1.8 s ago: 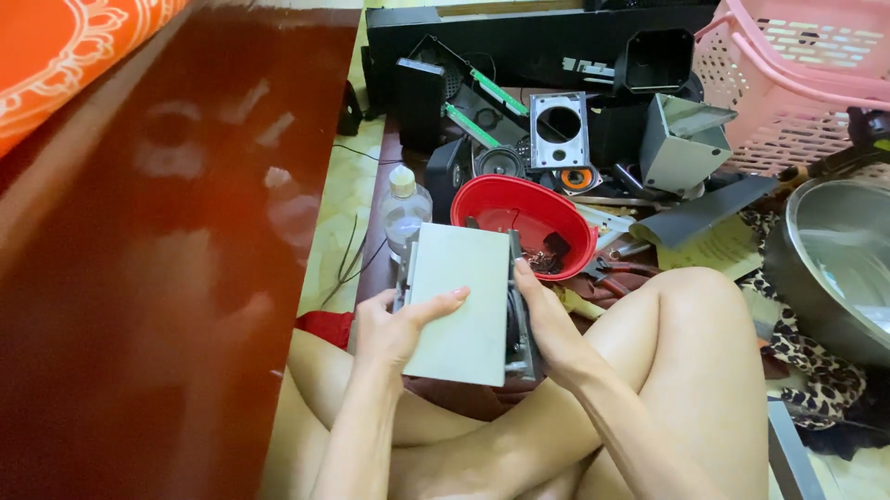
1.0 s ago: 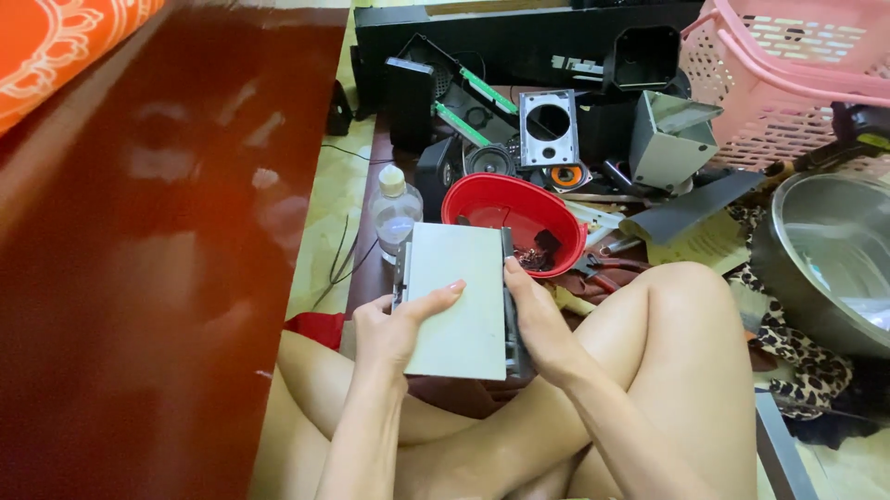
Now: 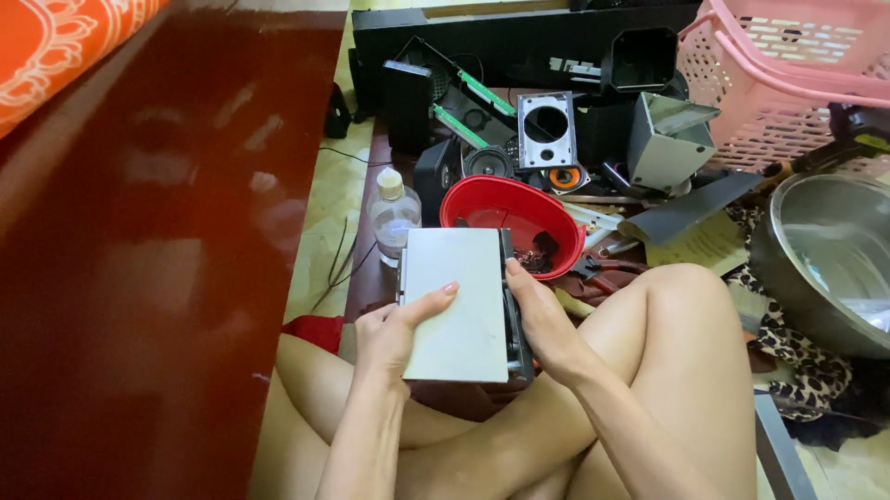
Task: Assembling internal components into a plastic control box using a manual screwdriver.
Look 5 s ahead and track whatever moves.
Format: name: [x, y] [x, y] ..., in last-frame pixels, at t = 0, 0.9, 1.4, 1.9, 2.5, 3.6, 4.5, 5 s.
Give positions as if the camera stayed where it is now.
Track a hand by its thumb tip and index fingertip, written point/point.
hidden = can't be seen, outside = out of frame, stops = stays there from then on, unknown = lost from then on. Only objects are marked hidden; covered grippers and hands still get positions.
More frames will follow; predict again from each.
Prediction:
silver plastic speaker box: [455, 304] [451, 298] [452, 285] [421, 270] [407, 298] [441, 282] [436, 287] [434, 289]
black speaker front panel: [515, 311] [523, 296] [521, 286] [475, 270] [454, 271] [512, 259] [501, 276] [496, 280]
left hand: [460, 294]/[436, 316] [448, 282]/[427, 300] [447, 272]/[435, 291] [429, 266]/[407, 281] [404, 288]/[372, 290] [456, 303]/[421, 273] [443, 294]/[418, 285] [438, 287]/[414, 286]
right hand: [507, 267]/[484, 254] [506, 251]/[488, 255] [506, 236]/[494, 227] [465, 236]/[466, 209] [444, 263]/[454, 214] [508, 275]/[524, 201] [510, 265]/[507, 203] [499, 258]/[499, 200]

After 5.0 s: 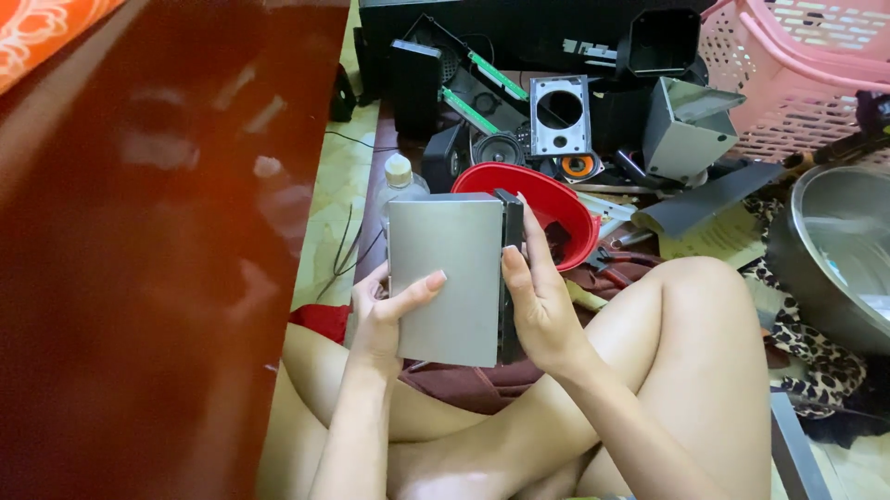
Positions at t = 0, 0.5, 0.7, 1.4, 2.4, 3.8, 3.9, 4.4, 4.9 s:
silver plastic speaker box: [446, 281] [451, 286] [450, 291] [455, 292] [459, 337] [464, 297] [462, 293] [420, 318] [397, 316]
black speaker front panel: [510, 272] [507, 286] [506, 291] [511, 291] [515, 341] [531, 318] [531, 320] [487, 320] [459, 315]
left hand: [451, 279]/[426, 277] [454, 278]/[434, 281] [452, 285]/[431, 286] [457, 292]/[434, 289] [470, 267]/[432, 276] [355, 288]/[433, 289] [383, 288]/[440, 279] [373, 303]/[393, 291] [350, 308]/[379, 290]
right hand: [515, 250]/[515, 190] [509, 248]/[509, 205] [504, 250]/[500, 212] [502, 250]/[487, 215] [499, 257]/[480, 219] [518, 244]/[501, 266] [520, 241]/[509, 237] [513, 261]/[488, 267] [519, 349]/[511, 324]

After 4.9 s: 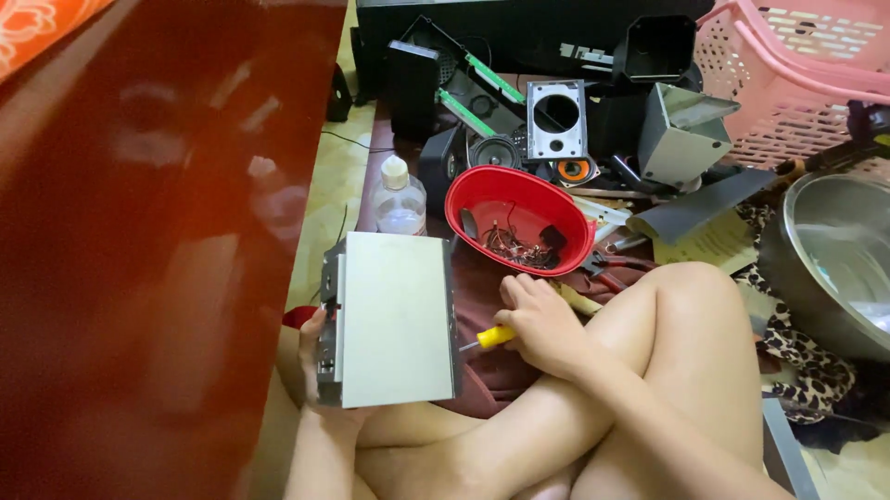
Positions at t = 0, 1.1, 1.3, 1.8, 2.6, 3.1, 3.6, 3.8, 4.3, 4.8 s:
silver plastic speaker box: [389, 319] [460, 328] [456, 322] [448, 319] [433, 314] [435, 309] [424, 320] [415, 321] [414, 325] [417, 317]
yellow-handled screwdriver: [496, 336] [608, 270] [585, 274] [594, 258] [505, 267] [513, 263] [502, 274] [503, 275] [505, 283] [521, 238]
left hand: [341, 311]/[371, 292] [452, 320]/[460, 305] [447, 310]/[446, 300] [515, 331]/[478, 263] [508, 326]/[473, 271] [506, 326]/[477, 270] [513, 299]/[506, 290] [516, 307]/[505, 293] [512, 312]/[503, 309] [502, 303]/[503, 297]
right hand: [511, 352]/[504, 327] [619, 287]/[612, 271] [595, 287]/[591, 271] [608, 244]/[611, 245] [491, 267]/[496, 263] [508, 296]/[502, 277] [480, 258]/[510, 241] [484, 283]/[500, 265] [495, 320]/[521, 280] [494, 187]/[491, 237]

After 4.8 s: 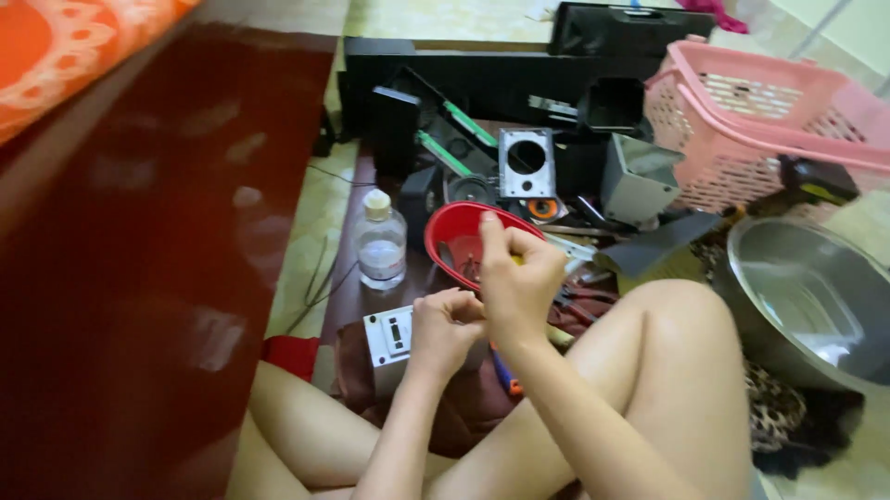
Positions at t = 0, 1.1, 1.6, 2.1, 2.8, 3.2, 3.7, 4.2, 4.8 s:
yellow-handled screwdriver: [512, 267] [485, 305] hidden hidden hidden hidden hidden hidden [508, 294]
left hand: [488, 328]/[489, 322] [511, 305]/[502, 297] [517, 287]/[512, 299] [562, 309]/[527, 295] [551, 310]/[525, 303] [519, 291]/[511, 310] [525, 258]/[511, 264] [522, 290]/[513, 267] [531, 298]/[526, 260]
right hand: [489, 218]/[485, 265] [443, 256]/[486, 297] [461, 230]/[471, 270] [471, 291]/[533, 284] [465, 291]/[523, 293] [455, 219]/[477, 267] [470, 240]/[479, 256] [452, 267]/[508, 288] [441, 222]/[480, 262]

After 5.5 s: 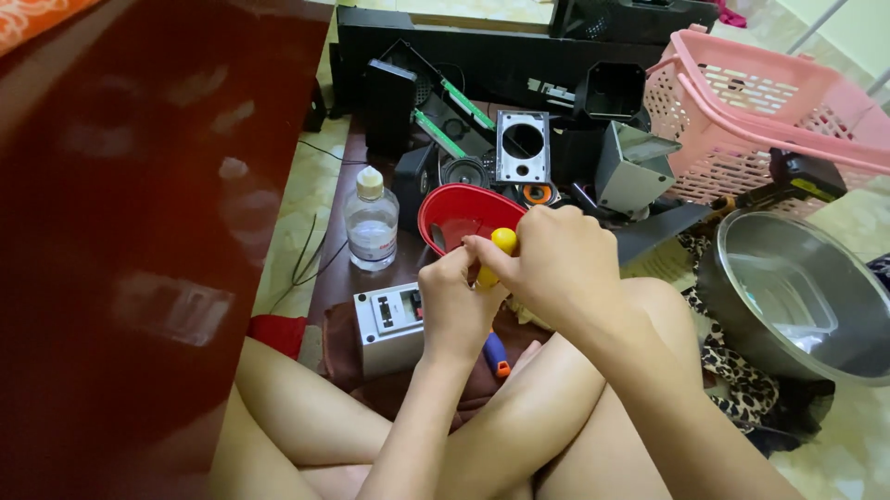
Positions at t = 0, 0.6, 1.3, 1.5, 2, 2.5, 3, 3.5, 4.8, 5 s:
yellow-handled screwdriver: [494, 261] [491, 274] [487, 276] [486, 278] [491, 279] stops
left hand: [502, 272]/[496, 254] [518, 304]/[489, 268] [500, 314]/[492, 277] [499, 313]/[489, 275] [500, 313]/[495, 277] [502, 307]/[495, 265] [507, 307]/[493, 270] [497, 309]/[501, 276] [506, 303]/[501, 274] [510, 310]/[501, 274]
right hand: [473, 242]/[525, 260] [482, 259]/[502, 255] [478, 274]/[474, 252] [479, 263]/[501, 266] [497, 270]/[488, 262] [485, 259]/[503, 256] [486, 273]/[482, 256] [485, 274]/[494, 260] [474, 269]/[490, 260] [484, 269]/[497, 253]

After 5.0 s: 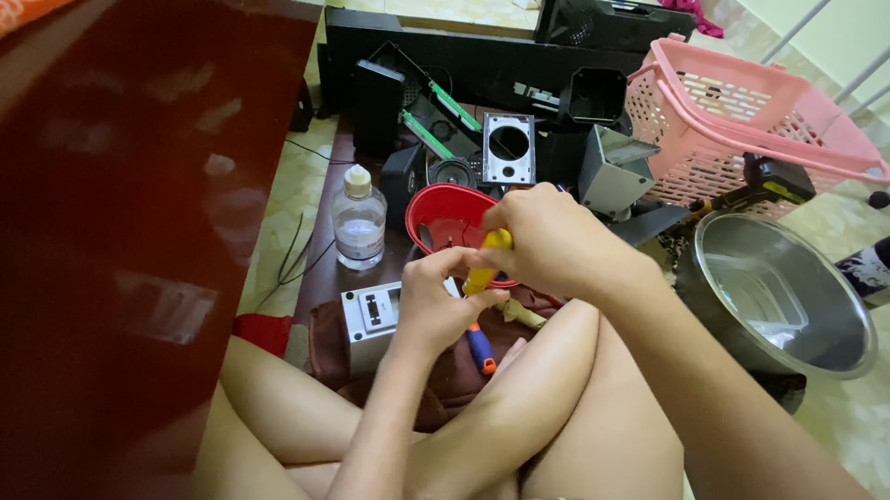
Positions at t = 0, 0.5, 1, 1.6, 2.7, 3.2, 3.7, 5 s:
silver plastic speaker box: [388, 325] [388, 325] [388, 325] [388, 325] [388, 325] [388, 325] [388, 325] [402, 307]
yellow-handled screwdriver: [485, 265] [485, 267] [484, 263] [487, 274] [480, 268] [484, 268] [483, 267] [596, 248]
left hand: [499, 301]/[490, 265] [494, 300]/[491, 267] [493, 301]/[493, 273] [499, 305]/[487, 274] [494, 296]/[491, 267] [492, 299]/[484, 272] [493, 298]/[481, 271] [431, 349]/[411, 276]
right hand: [474, 259]/[486, 244] [468, 266]/[477, 254] [461, 268]/[477, 250] [468, 252]/[506, 245] [478, 264]/[486, 251] [465, 252]/[495, 244] [464, 249]/[501, 251] [625, 210]/[640, 243]

